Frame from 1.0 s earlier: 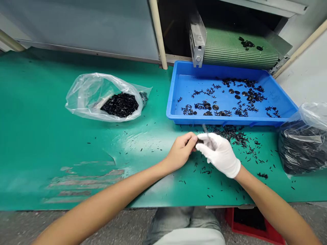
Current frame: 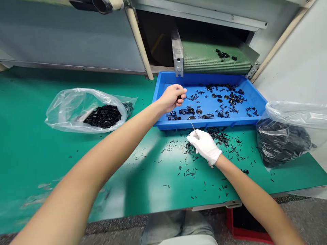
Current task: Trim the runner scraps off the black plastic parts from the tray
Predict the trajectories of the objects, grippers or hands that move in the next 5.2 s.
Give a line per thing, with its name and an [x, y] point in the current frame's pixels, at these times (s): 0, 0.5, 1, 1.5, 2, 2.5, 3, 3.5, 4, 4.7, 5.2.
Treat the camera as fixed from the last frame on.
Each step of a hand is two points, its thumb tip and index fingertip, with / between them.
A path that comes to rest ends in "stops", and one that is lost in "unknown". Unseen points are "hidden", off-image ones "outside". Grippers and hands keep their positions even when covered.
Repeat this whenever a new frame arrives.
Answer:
thin metal trimming tool: [197, 135] [206, 143] [197, 140] [191, 139] [193, 139] [203, 131] [202, 136] [199, 134] [207, 133] [210, 129] [214, 128]
stack of black plastic discs: [179, 99] [186, 100] [181, 145] [183, 149] [174, 104] [199, 110] [181, 152] [184, 146] [173, 123] [194, 111] [203, 106]
left hand: [187, 94]/[182, 94] [188, 103]/[186, 106] [183, 140]/[181, 147] [184, 143]/[184, 153] [177, 101]/[175, 102] [201, 111]/[200, 111] [191, 141]/[188, 149] [188, 143]/[188, 152] [183, 121]/[184, 122] [206, 103]/[202, 107] [204, 111]/[204, 112]
right hand: [187, 138]/[192, 141] [198, 124]/[196, 127] [182, 143]/[184, 140] [182, 139]/[185, 148] [189, 143]/[193, 148] [195, 128]/[199, 139] [188, 138]/[189, 139] [191, 131]/[194, 142] [196, 129]/[200, 138] [201, 123]/[200, 133] [204, 121]/[202, 128]

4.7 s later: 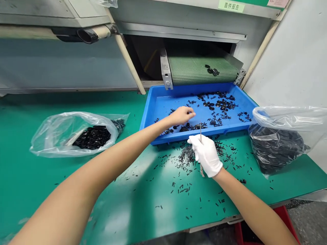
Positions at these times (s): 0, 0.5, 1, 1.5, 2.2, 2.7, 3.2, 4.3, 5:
thin metal trimming tool: [201, 142] [204, 140] [200, 146] [197, 146] [196, 147] [187, 155] [181, 158] [190, 149] [189, 147]
stack of black plastic discs: [185, 124] [194, 117] [174, 119] [172, 146] [168, 154] [164, 159] [168, 179] [136, 138] [168, 128]
left hand: [197, 114]/[193, 118] [195, 121]/[196, 122] [183, 125]/[179, 126] [182, 149]/[177, 146] [157, 155]/[159, 153] [170, 156]/[163, 167] [172, 165]/[174, 179] [144, 133]/[146, 131] [172, 135]/[171, 136]
right hand: [190, 136]/[191, 146] [193, 134]/[192, 142] [190, 137]/[188, 139] [185, 143]/[185, 136] [186, 143]/[185, 147] [172, 164]/[174, 150] [171, 167]/[172, 167] [182, 152]/[186, 157] [181, 149]/[189, 156]

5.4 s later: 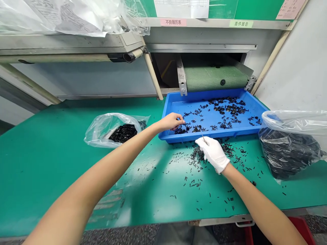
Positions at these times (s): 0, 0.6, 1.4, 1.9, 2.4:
thin metal trimming tool: [206, 142] [207, 141] [213, 140] [199, 146] [200, 149]
stack of black plastic discs: [179, 120] [186, 124] [199, 133] [187, 161] [188, 160]
left hand: [187, 123]/[182, 125] [196, 131]/[196, 131] [197, 129]/[192, 136] [197, 152]/[191, 157] [198, 160]/[196, 164]
right hand: [197, 141]/[201, 148] [199, 139]/[202, 146] [200, 138]/[204, 128] [190, 150]/[192, 145] [190, 152]/[192, 149]

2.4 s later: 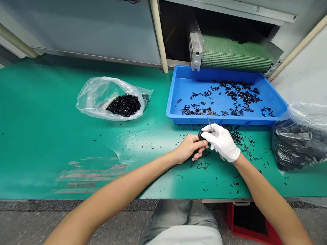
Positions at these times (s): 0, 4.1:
clear plastic bag full of black discs: [301, 140] [319, 139]
left hand: [210, 144]/[207, 148] [319, 112]/[324, 116]
right hand: [202, 134]/[203, 132] [203, 130]/[199, 126]

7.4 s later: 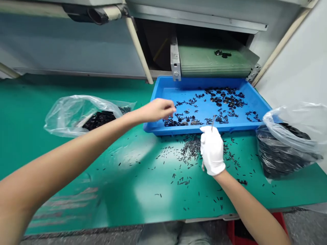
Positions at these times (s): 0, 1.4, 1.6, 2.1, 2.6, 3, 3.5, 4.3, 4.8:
thin metal trimming tool: hidden [207, 134] [211, 134] [195, 145] [183, 148] [184, 147] [191, 143] [199, 137] [203, 137]
small bunch of black plastic discs: hidden [187, 118] [181, 103] [182, 155] [176, 159] [179, 159] [168, 144] [193, 121] [184, 110]
left hand: [176, 108]/[175, 112] [186, 121]/[187, 122] [183, 106]/[184, 106] [184, 153]/[179, 151] [179, 152]/[176, 158] [177, 151]/[177, 162] [167, 137]/[167, 146] [195, 121]/[203, 121] [187, 115]/[188, 111]

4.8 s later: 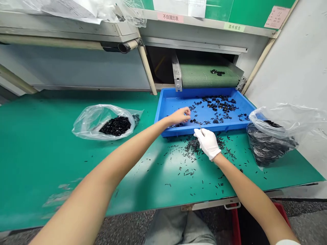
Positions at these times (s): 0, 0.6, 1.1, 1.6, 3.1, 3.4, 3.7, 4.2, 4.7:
thin metal trimming tool: [202, 133] [188, 151] [191, 143] [189, 144] [202, 133] [206, 133] [197, 137] [208, 129] [200, 135]
small bunch of black plastic discs: [186, 114] [178, 160] [183, 150] [179, 154] hidden hidden hidden hidden hidden
black plastic part with runner: hidden hidden hidden hidden hidden hidden hidden [207, 99] [188, 136]
left hand: [189, 118]/[189, 115] [186, 150]/[185, 154] [185, 154]/[184, 157] [180, 147]/[180, 159] [278, 82]/[275, 89] [185, 113]/[184, 114] [197, 111]/[198, 111] [207, 104]/[206, 106] [190, 134]/[189, 141]
right hand: [196, 130]/[196, 138] [181, 156]/[181, 156] [186, 145]/[184, 145] [179, 149]/[183, 153] [198, 128]/[196, 135] [201, 126]/[200, 132] [189, 135]/[188, 142] [202, 124]/[200, 130] [187, 140]/[188, 134]

